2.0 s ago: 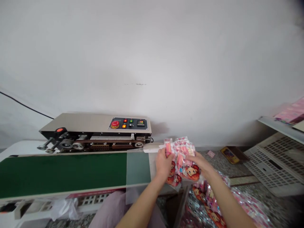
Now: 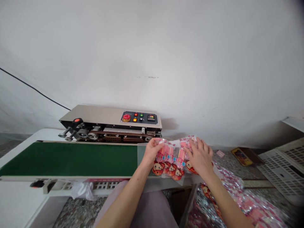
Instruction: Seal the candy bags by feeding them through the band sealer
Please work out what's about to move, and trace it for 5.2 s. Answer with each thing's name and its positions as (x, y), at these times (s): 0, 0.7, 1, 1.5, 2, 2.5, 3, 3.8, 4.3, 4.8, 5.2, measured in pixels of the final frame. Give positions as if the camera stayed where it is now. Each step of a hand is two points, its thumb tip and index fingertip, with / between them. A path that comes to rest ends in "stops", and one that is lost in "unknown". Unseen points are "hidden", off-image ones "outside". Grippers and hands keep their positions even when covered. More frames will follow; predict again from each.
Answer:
pink candy bag: hidden (157, 160) (163, 159) (156, 157) (126, 157) (126, 157) (126, 157) hidden hidden hidden hidden
pink candy bag: hidden hidden (184, 150) (177, 154) (162, 158) (157, 157) (123, 157) (123, 157) hidden hidden hidden
pink candy bag: hidden hidden hidden hidden hidden (168, 160) (163, 160) (112, 156) (112, 156) hidden hidden
pink candy bag: hidden hidden hidden hidden hidden hidden (173, 163) (162, 157) (158, 159) (152, 156) (120, 156)
pink candy bag: hidden hidden hidden hidden hidden hidden hidden (175, 157) (172, 163) (167, 157) (160, 157)
left hand: (166, 144)/(162, 142) (163, 142)/(160, 144) (170, 161)/(170, 151) (162, 166)/(161, 152) (157, 158)/(159, 149) (160, 164)/(162, 151) (167, 165)/(168, 153) (172, 170)/(172, 156) (164, 173)/(166, 159) (156, 169)/(158, 155) (166, 167)/(168, 155)
right hand: (187, 147)/(190, 140) (173, 147)/(171, 142) (186, 139)/(188, 140) (180, 143)/(182, 143) (169, 146)/(167, 138) (172, 156)/(168, 149) (175, 158)/(172, 152) (177, 159)/(172, 151) (160, 144)/(155, 144) (169, 160)/(165, 149) (189, 155)/(188, 147)

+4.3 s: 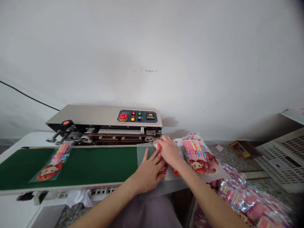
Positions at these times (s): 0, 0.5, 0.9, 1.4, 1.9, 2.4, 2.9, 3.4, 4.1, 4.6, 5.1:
pink candy bag: (160, 160) (153, 157) (118, 159) (118, 159) (118, 159) hidden hidden hidden hidden hidden hidden
pink candy bag: (175, 163) (170, 158) (162, 158) (137, 160) (89, 161) (89, 161) hidden hidden hidden hidden hidden
pink candy bag: hidden hidden (191, 156) (168, 160) (166, 159) (164, 158) (136, 160) (86, 161) (86, 161) hidden hidden
pink candy bag: hidden hidden hidden hidden (176, 162) (175, 160) (164, 159) (164, 159) (157, 158) (122, 160) (122, 160)
pink candy bag: hidden hidden hidden hidden hidden hidden hidden hidden (177, 159) (164, 155) (170, 160)
left hand: (167, 175)/(169, 160) (158, 171)/(160, 156) (168, 168)/(170, 155) (154, 163)/(152, 150) (174, 168)/(171, 153) (171, 168)/(170, 154) (145, 162)/(147, 152) (171, 171)/(170, 156) (165, 168)/(164, 154) (151, 157)/(159, 151) (166, 169)/(169, 159)
right hand: (161, 143)/(156, 143) (171, 160)/(167, 149) (193, 154)/(191, 145) (169, 156)/(171, 146) (168, 143)/(164, 142) (180, 156)/(176, 149) (173, 156)/(168, 148) (165, 142)/(160, 144) (180, 159)/(179, 151) (178, 152)/(173, 146) (173, 146)/(167, 146)

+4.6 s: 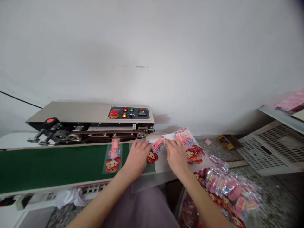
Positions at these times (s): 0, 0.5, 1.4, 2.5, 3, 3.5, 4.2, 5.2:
pink candy bag: (156, 150) (161, 155) (139, 154) (8, 164) hidden hidden hidden hidden
pink candy bag: hidden hidden (159, 155) (154, 152) (125, 155) (125, 155) hidden hidden
pink candy bag: hidden hidden hidden (173, 151) (160, 153) (149, 153) (97, 158) hidden
pink candy bag: hidden hidden hidden hidden hidden hidden (168, 149) (148, 154)
left hand: (143, 153)/(151, 147) (157, 163)/(161, 154) (148, 157)/(147, 147) (162, 161)/(161, 149) (156, 158)/(156, 148) (154, 167)/(155, 152) (173, 163)/(173, 149) (152, 168)/(151, 153)
right hand: (168, 147)/(164, 141) (165, 141)/(159, 142) (163, 149)/(164, 143) (171, 150)/(172, 140) (164, 147)/(163, 141) (183, 148)/(183, 141) (175, 147)/(171, 139) (160, 151)/(165, 142)

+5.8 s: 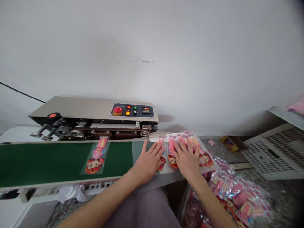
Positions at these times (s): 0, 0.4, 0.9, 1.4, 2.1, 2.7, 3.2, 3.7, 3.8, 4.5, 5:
pink candy bag: (161, 155) (150, 154) (106, 156) (106, 156) hidden hidden hidden hidden hidden hidden hidden
pink candy bag: (172, 154) (159, 154) (158, 155) (118, 154) (118, 154) hidden hidden hidden hidden hidden hidden
pink candy bag: hidden hidden (169, 154) (160, 154) (119, 155) (119, 155) (119, 155) hidden hidden hidden hidden
pink candy bag: hidden hidden hidden hidden (164, 155) (158, 153) (158, 155) (142, 153) (130, 155) (47, 159) (47, 159)
pink candy bag: hidden hidden hidden hidden hidden (169, 156) (171, 156) (160, 154) (162, 155) (147, 155) (96, 157)
left hand: (163, 161)/(166, 149) (152, 158)/(154, 146) (164, 160)/(164, 147) (167, 161)/(165, 148) (156, 156)/(155, 146) (167, 164)/(164, 147) (165, 162)/(164, 148) (148, 158)/(146, 146) (150, 155)/(147, 144) (150, 160)/(151, 147) (169, 162)/(169, 149)
right hand: (175, 151)/(174, 142) (160, 150)/(161, 142) (169, 155)/(167, 145) (192, 147)/(190, 141) (172, 148)/(171, 140) (169, 143)/(161, 138) (174, 142)/(169, 135) (166, 151)/(164, 142) (174, 149)/(171, 141) (159, 149)/(161, 140) (182, 147)/(183, 140)

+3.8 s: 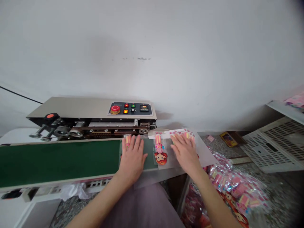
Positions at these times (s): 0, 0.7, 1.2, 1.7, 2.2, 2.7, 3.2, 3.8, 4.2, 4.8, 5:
pink candy bag: (128, 152) (45, 158) (45, 158) hidden hidden hidden hidden hidden hidden hidden hidden
pink candy bag: (160, 151) (146, 151) (94, 156) (94, 156) hidden hidden hidden hidden hidden hidden hidden
pink candy bag: hidden (161, 150) (161, 151) (130, 152) (79, 155) (79, 155) hidden hidden hidden hidden hidden
pink candy bag: hidden hidden hidden (164, 147) (166, 150) (158, 149) (141, 149) (77, 155) (77, 155) hidden hidden
pink candy bag: hidden hidden hidden hidden hidden (168, 149) (153, 150) (146, 150) (106, 154) stops
pink candy bag: hidden hidden hidden hidden hidden hidden hidden (160, 150) (158, 151) (114, 153) (114, 153)
pink candy bag: hidden hidden hidden hidden hidden hidden hidden hidden (173, 150) (159, 154) (160, 153)
left hand: (148, 152)/(145, 141) (148, 156)/(149, 144) (167, 157)/(167, 145) (146, 152)/(144, 142) (166, 160)/(165, 145) (166, 160)/(163, 145) (145, 156)/(144, 143) (152, 157)/(151, 144) (163, 156)/(163, 145) (159, 158)/(158, 146) (163, 165)/(163, 150)
right hand: (172, 144)/(169, 137) (157, 145)/(159, 137) (179, 143)/(180, 136) (159, 149)/(162, 138) (173, 151)/(173, 139) (168, 153)/(167, 143) (153, 152)/(155, 140) (159, 153)/(159, 141) (173, 150)/(173, 140) (168, 149)/(168, 141) (167, 141)/(160, 137)

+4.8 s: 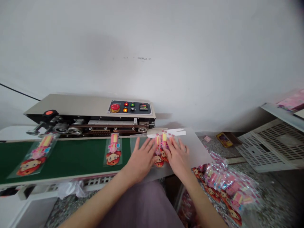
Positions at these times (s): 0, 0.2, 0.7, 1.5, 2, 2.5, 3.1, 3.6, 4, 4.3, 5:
pink candy bag: (159, 152) (159, 151) (158, 152) (158, 152) (155, 151) (152, 149) (148, 149) (114, 150) (114, 150) (114, 150) hidden
pink candy bag: (165, 149) (165, 150) (169, 152) (169, 152) (168, 150) (164, 149) (165, 151) (164, 151) (161, 149) (158, 148) (113, 150)
pink candy bag: hidden hidden (181, 151) (181, 151) (179, 151) (174, 152) (174, 152) (172, 151) (175, 150) (170, 150) (151, 149)
left hand: (158, 156)/(158, 144) (162, 162)/(162, 148) (160, 162)/(160, 147) (160, 161)/(159, 147) (160, 157)/(159, 143) (155, 157)/(156, 143) (153, 154)/(153, 141) (159, 154)/(160, 143) (163, 155)/(163, 143) (163, 156)/(163, 144) (153, 159)/(153, 146)
right hand: (167, 147)/(167, 140) (166, 140)/(160, 136) (167, 140)/(160, 136) (166, 136)/(159, 135) (169, 155)/(168, 145) (167, 140)/(161, 135) (174, 145)/(170, 141) (176, 149)/(175, 142) (177, 152)/(175, 143) (173, 153)/(169, 142) (156, 152)/(151, 142)

